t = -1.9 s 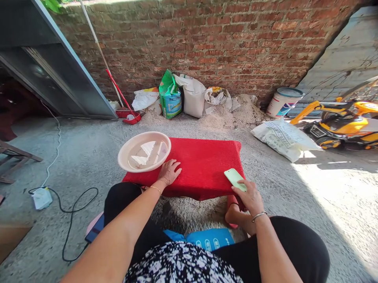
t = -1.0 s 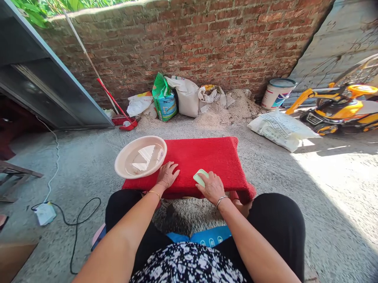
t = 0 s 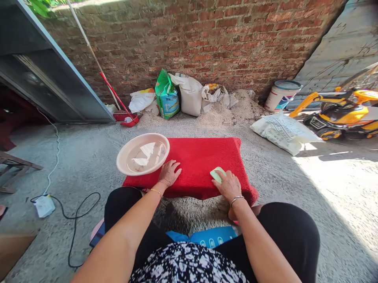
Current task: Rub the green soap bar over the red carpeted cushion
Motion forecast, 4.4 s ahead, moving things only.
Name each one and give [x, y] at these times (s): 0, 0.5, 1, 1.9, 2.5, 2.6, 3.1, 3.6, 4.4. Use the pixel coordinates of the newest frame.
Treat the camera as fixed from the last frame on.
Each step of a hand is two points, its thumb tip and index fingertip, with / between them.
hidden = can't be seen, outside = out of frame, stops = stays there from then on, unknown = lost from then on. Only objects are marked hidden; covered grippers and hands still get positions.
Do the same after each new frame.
pale green soap bar: [218, 175] [211, 176] [230, 171] [215, 173] stops
right hand: [214, 180]/[217, 171] [208, 181]/[210, 172] [223, 174]/[228, 167] [210, 178]/[213, 170] stops

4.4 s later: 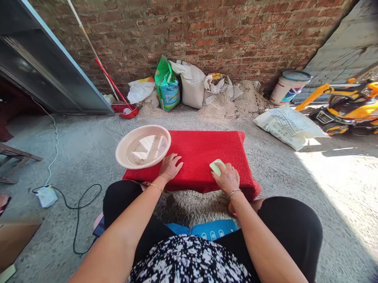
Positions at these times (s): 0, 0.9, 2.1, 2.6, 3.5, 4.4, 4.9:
pale green soap bar: [217, 167] [218, 167] [219, 167] [219, 167] [217, 167] [237, 164] [208, 164]
right hand: [213, 172]/[216, 163] [214, 172]/[217, 163] [215, 172]/[218, 164] [215, 170]/[219, 163] [214, 172]/[217, 164] [230, 166]/[234, 159] [205, 170]/[207, 162]

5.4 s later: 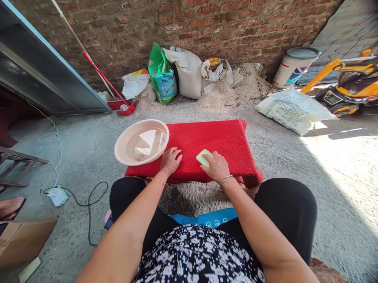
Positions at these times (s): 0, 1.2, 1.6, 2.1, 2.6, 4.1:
pale green soap bar: [204, 158] [209, 157] [208, 158] [208, 158] [208, 158] [222, 154]
right hand: [202, 165]/[204, 155] [206, 165]/[208, 155] [205, 164]/[207, 156] [206, 164]/[207, 156] [206, 164]/[207, 156] [216, 157]/[221, 151]

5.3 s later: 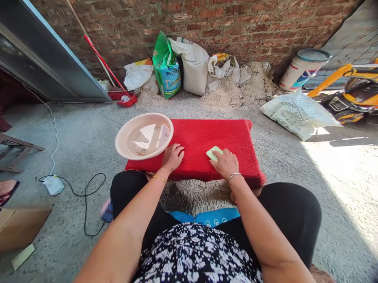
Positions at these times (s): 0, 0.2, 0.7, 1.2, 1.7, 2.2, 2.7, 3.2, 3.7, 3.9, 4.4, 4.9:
pale green soap bar: [215, 154] [244, 153] [224, 154] [203, 160] [204, 163] [223, 156] [220, 157] stops
right hand: [212, 160]/[215, 153] [234, 155]/[239, 149] [219, 160]/[222, 153] [203, 167]/[204, 159] [203, 169]/[204, 160] [217, 163]/[221, 154] [215, 162]/[219, 153] stops

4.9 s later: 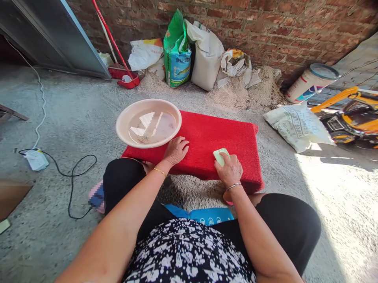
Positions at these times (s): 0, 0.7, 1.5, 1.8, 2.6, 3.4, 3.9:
pale green soap bar: [222, 156] [222, 156] [222, 157] [222, 157] [224, 156] [233, 159] [225, 162]
right hand: [216, 161]/[221, 154] [217, 161]/[220, 154] [217, 161]/[221, 154] [217, 161]/[221, 154] [218, 160]/[223, 154] [226, 163]/[230, 156] [222, 168]/[225, 160]

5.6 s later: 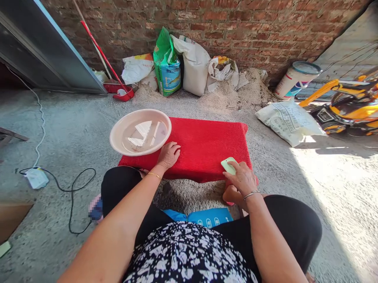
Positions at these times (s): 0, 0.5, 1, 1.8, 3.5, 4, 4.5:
pale green soap bar: [230, 166] [214, 163] [215, 163] [215, 162] [226, 158] [217, 159] [215, 157]
left hand: [179, 150]/[181, 147] [179, 150]/[181, 147] [179, 150]/[181, 147] [179, 151]/[181, 147] [237, 207]/[243, 203] [205, 156]/[202, 152] [222, 163]/[211, 153]
right hand: [224, 172]/[227, 164] [210, 171]/[211, 162] [212, 169]/[214, 161] [211, 167]/[214, 160] [220, 162]/[226, 154] [217, 159]/[218, 153] [225, 157]/[218, 155]

